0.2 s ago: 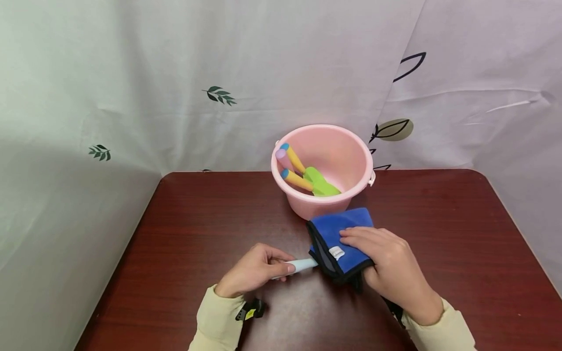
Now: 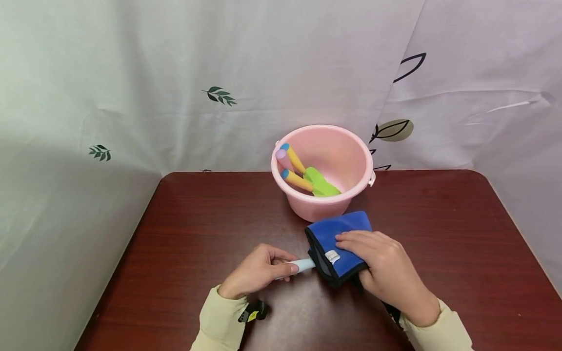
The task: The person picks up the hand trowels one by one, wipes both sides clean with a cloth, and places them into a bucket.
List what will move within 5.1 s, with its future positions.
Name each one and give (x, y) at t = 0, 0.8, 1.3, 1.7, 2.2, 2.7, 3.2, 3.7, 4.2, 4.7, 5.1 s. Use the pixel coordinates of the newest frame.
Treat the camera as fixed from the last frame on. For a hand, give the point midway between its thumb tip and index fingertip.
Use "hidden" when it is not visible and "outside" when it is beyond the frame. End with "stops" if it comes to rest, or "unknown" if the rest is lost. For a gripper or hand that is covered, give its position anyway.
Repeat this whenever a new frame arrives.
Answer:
light blue hand trowel: (317, 261) (315, 262) (314, 260) (310, 258) (306, 254) (308, 248) (311, 251) (314, 245) (317, 249) stops
blue cloth with black trim: (341, 248) (335, 255) (340, 252) (349, 247) (364, 240) (368, 234) (361, 237) (357, 238) (354, 238) (336, 249) (333, 252)
left hand: (295, 271) (295, 270) (295, 268) (291, 266) (283, 263) (285, 261) (291, 259) (294, 253) (298, 256) stops
right hand: (350, 251) (342, 264) (348, 260) (357, 254) (374, 242) (387, 228) (379, 231) (377, 235) (369, 235) (347, 254) (343, 261)

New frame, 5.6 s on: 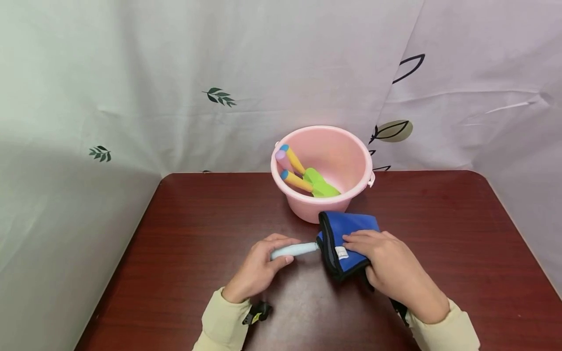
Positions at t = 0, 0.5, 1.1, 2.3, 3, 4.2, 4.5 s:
light blue hand trowel: (313, 247) (308, 244) (314, 248) (318, 251) (312, 248) (254, 217) (261, 178)
blue cloth with black trim: (349, 245) (368, 241) (361, 239) (338, 252) (354, 243) (360, 253) (360, 253)
left hand: (293, 253) (288, 251) (294, 255) (300, 256) (293, 254) (219, 222) (229, 182)
right hand: (357, 252) (379, 244) (378, 239) (348, 259) (364, 251) (373, 247) (373, 247)

